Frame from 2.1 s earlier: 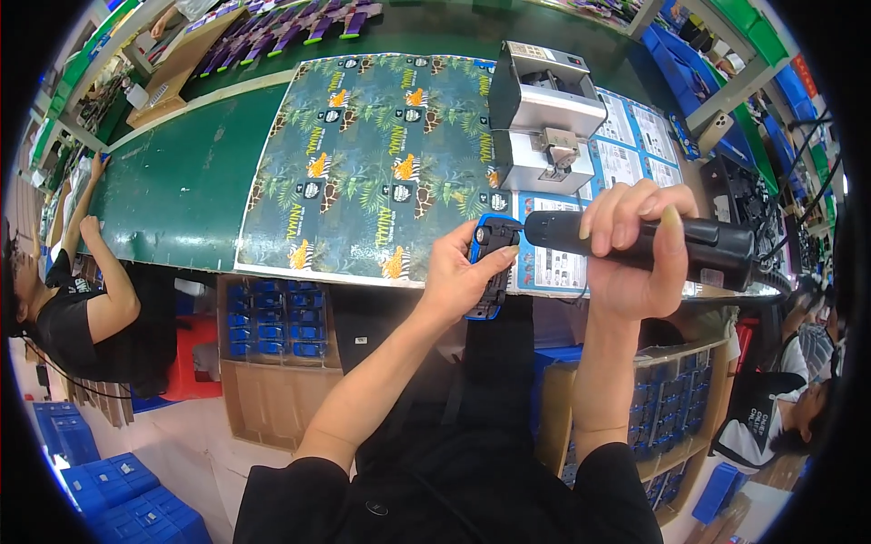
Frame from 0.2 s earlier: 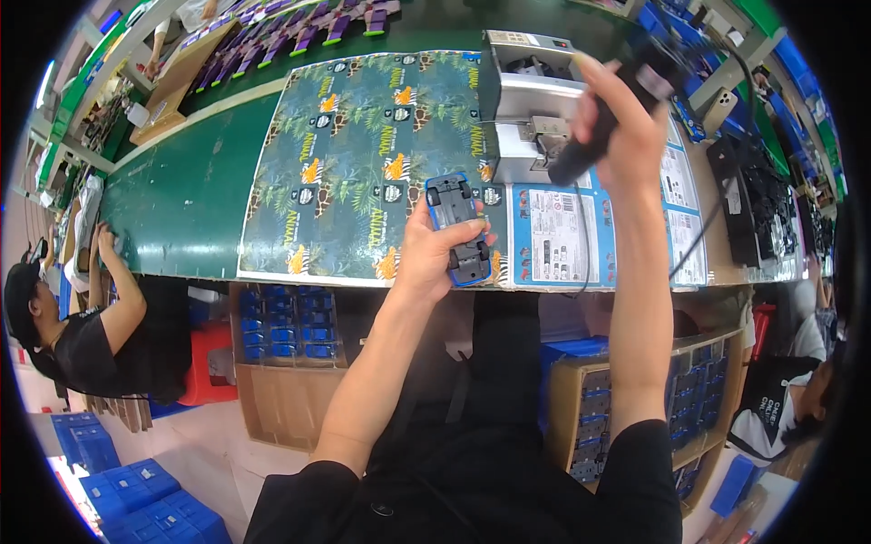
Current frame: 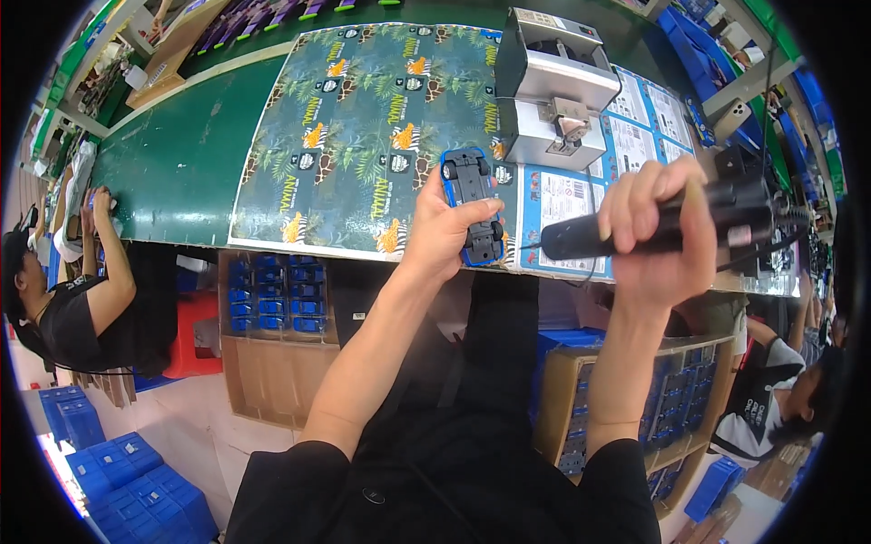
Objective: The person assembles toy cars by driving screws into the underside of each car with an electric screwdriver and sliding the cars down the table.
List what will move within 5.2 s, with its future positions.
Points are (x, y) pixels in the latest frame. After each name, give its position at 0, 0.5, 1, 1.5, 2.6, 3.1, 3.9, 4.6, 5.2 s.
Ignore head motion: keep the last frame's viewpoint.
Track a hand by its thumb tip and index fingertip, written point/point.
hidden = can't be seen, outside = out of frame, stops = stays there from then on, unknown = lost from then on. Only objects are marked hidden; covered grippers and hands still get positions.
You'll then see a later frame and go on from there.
black electric screwdriver: (660, 227) (656, 224) (628, 86) (658, 104) (623, 248) (602, 256) (643, 250) (645, 216) (634, 191)
blue toy car: (474, 208) (467, 209) (499, 201) (500, 201) (470, 208) (466, 191) (468, 206) (283, 170) (119, 165)
left hand: (498, 205)/(478, 168) (498, 205)/(479, 169) (500, 210)/(484, 170) (500, 207)/(482, 171) (502, 202)/(484, 169) (503, 203)/(487, 170) (427, 149)/(480, 164) (327, 208)/(327, 145) (571, 70)/(594, 53)
right hand: (694, 191)/(667, 191) (691, 190)/(672, 184) (593, 46)/(592, 64) (643, 55)/(637, 63) (642, 231)/(617, 222) (591, 279)/(598, 245) (660, 246)/(641, 221) (636, 186)/(639, 187) (587, 184)/(599, 182)

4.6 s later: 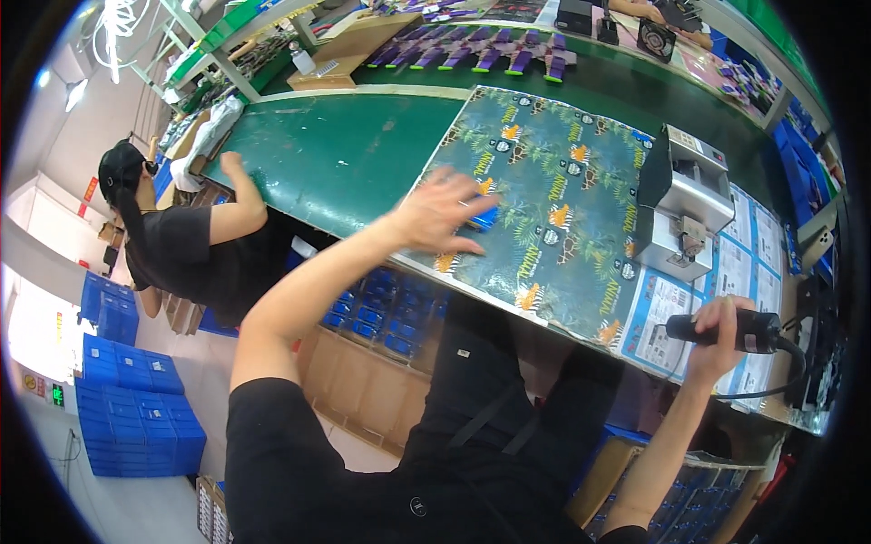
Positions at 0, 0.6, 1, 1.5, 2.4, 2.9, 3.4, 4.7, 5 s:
black electric screwdriver: (725, 329) (723, 306) (718, 316) (720, 315) (757, 239) (739, 238) (720, 288) (765, 260) (746, 230)
blue toy car: (476, 214) (329, 144) (329, 144) (329, 144) (329, 144) hidden hidden hidden hidden
blue toy car: (790, 245) (790, 245) (790, 245) (791, 247) (541, 287) (593, 299) (600, 303) (584, 272) (587, 276)
left hand: (476, 252)/(492, 198) (700, 193)/(719, 182) (785, 242)/(774, 213) (790, 243)/(781, 225) (547, 267)/(548, 263) (611, 287)/(607, 269) (622, 292)/(615, 281) (590, 258)/(590, 239) (595, 281)/(596, 246)
right hand: (725, 302)/(727, 303) (691, 293)/(699, 293) (712, 309)/(714, 312) (713, 310)/(717, 302) (751, 201)/(754, 210) (730, 203)/(730, 215) (723, 256)/(723, 255) (772, 224)/(773, 227) (728, 190)/(732, 201)

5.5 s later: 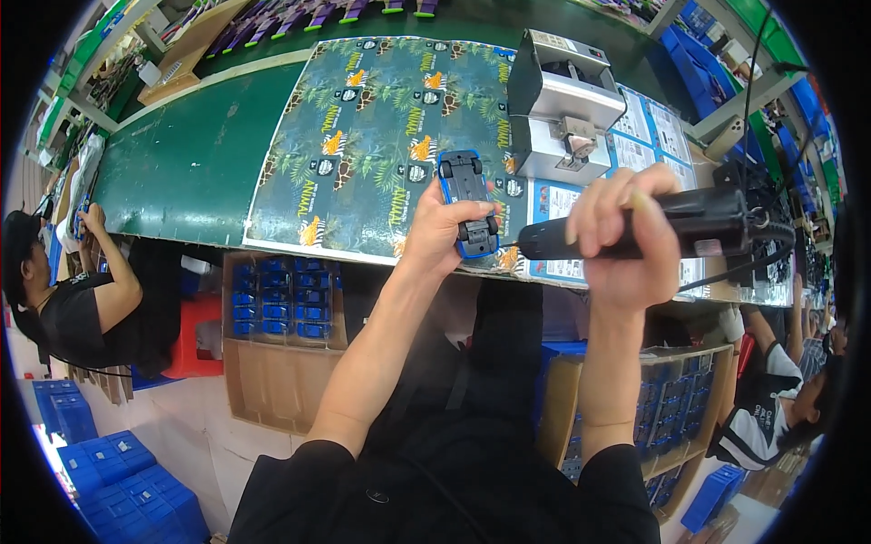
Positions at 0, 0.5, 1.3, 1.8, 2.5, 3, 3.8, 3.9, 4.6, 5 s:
black electric screwdriver: (634, 228) (590, 232) (598, 235) (625, 204) (637, 209) (687, 259) (713, 289) (716, 292) (735, 230) (660, 123)
blue toy car: (468, 205) (467, 204) (470, 203) (453, 200) (241, 143) (241, 143) hidden hidden hidden hidden
left hand: (488, 207)/(476, 175) (488, 205)/(482, 179) (467, 172)/(481, 174) (418, 155)/(463, 162) (322, 218)/(317, 181) (600, 397)/(606, 387) (578, 392)/(590, 387) (578, 391)/(591, 387) (643, 355)/(653, 352) (627, 401)/(638, 395)
right hand: (641, 199)/(635, 196) (548, 224)/(563, 217) (586, 220)/(585, 219) (600, 175)/(607, 176) (612, 180)/(616, 178) (680, 214)/(674, 222) (728, 245)/(715, 259) (732, 248)/(718, 260) (747, 179)/(733, 190) (640, 70)/(637, 100)

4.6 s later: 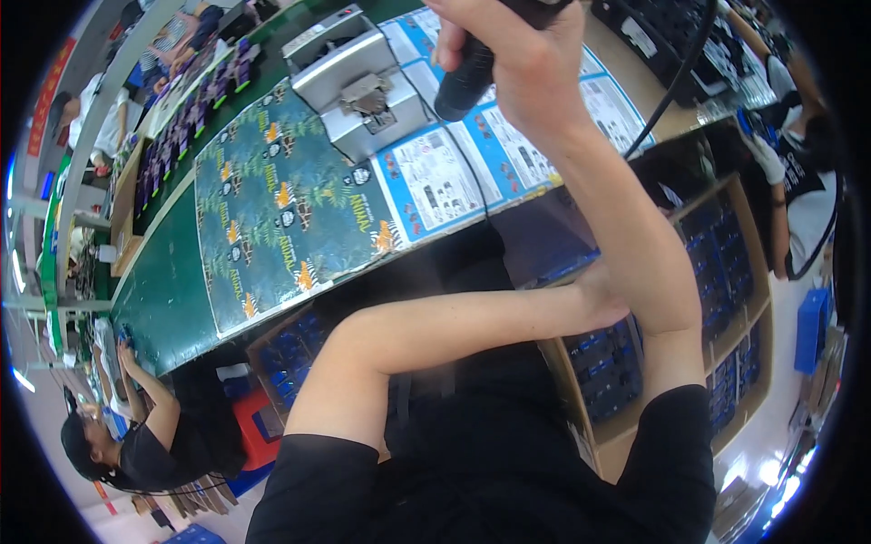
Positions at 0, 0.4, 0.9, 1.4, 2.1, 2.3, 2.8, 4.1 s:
black electric screwdriver: (490, 41) (347, 38) (353, 38) (340, 137) (330, 163) (324, 173) (337, 172) (345, 180)
blue toy car: hidden hidden (437, 296) (356, 233) (368, 235) (370, 236) (372, 236) (346, 222)
left hand: (613, 243)/(624, 233) (620, 304)/(632, 290) (434, 310)/(425, 264) (351, 202)/(349, 197) (372, 202)/(368, 198) (378, 202)/(373, 195) (380, 202)/(374, 195) (353, 213)/(342, 188)
right hand: outside/(436, 9) (285, 28)/(311, 47) (300, 37)/(319, 46) (343, 72)/(327, 74) (312, 144)/(324, 134) (304, 172)/(322, 159) (324, 161)/(333, 157) (342, 147)/(333, 157)

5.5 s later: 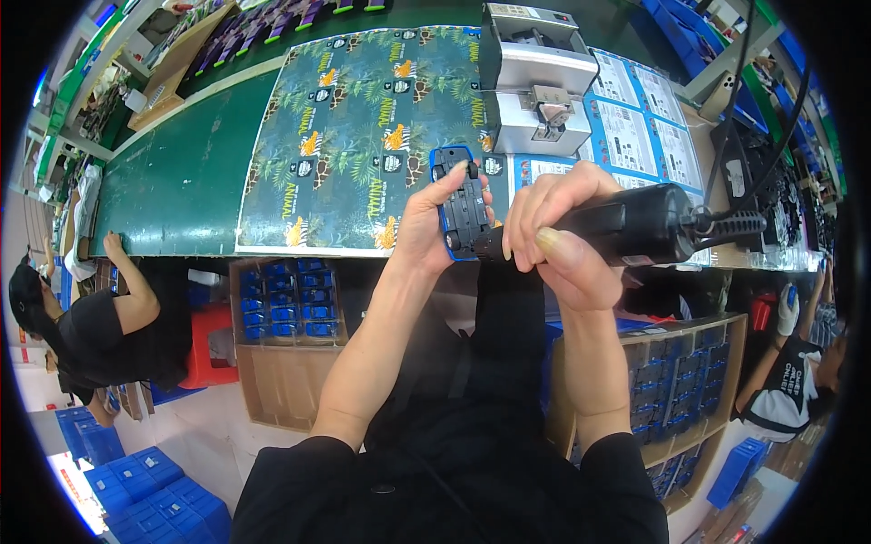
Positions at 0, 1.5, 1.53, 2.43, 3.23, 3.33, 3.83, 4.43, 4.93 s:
black electric screwdriver: (599, 231) (621, 189) (621, 189) (628, 191) (624, 197) (621, 194) (644, 193) (769, 312) (759, 295)
blue toy car: (461, 203) (444, 192) (445, 192) (494, 188) (275, 164) (210, 161) (210, 161) (210, 161) hidden
blue toy car: hidden hidden hidden hidden hidden hidden (724, 201) (718, 203) (700, 169)
left hand: (453, 164)/(474, 165) (474, 206)/(453, 165) (475, 206)/(454, 166) (465, 203)/(449, 174) (296, 188)/(301, 142) (247, 201)/(237, 157) (490, 263)/(500, 249) (710, 200)/(682, 169) (631, 151)/(620, 119)
right hand: (550, 250)/(561, 226) (587, 161)/(599, 162) unknown

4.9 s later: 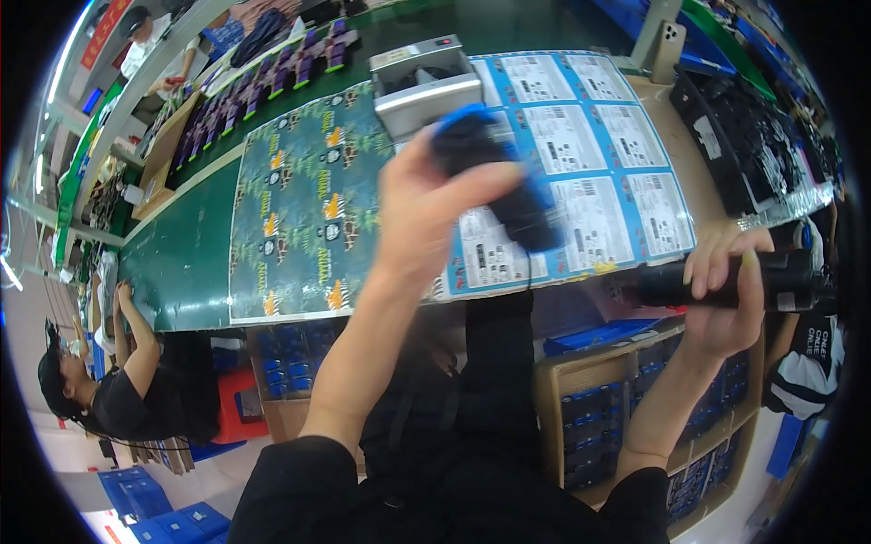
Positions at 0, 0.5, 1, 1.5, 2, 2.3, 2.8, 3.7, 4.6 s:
black electric screwdriver: (728, 282) (456, 93) (457, 121) (389, 228) (379, 247) (389, 250) (453, 123) (429, 78) (412, 284)
blue toy car: (497, 180) (323, 279) (332, 282) (340, 286) (337, 284) (339, 287) (331, 258) (339, 257) (338, 263)
left hand: (501, 167)/(491, 134) (355, 235)/(373, 229) (392, 242)/(395, 231) (397, 244)/(399, 231) (403, 247)/(403, 234) (405, 249)/(404, 235) (377, 221)/(377, 209) (405, 245)/(390, 215) (401, 236)/(386, 208)
right hand: (748, 261)/(736, 248) (402, 72)/(418, 76) (429, 79)/(434, 86) (369, 194)/(381, 181) (355, 231)/(370, 223) (358, 246)/(393, 228) (444, 67)/(434, 68) (380, 62)/(395, 76) (387, 273)/(403, 263)

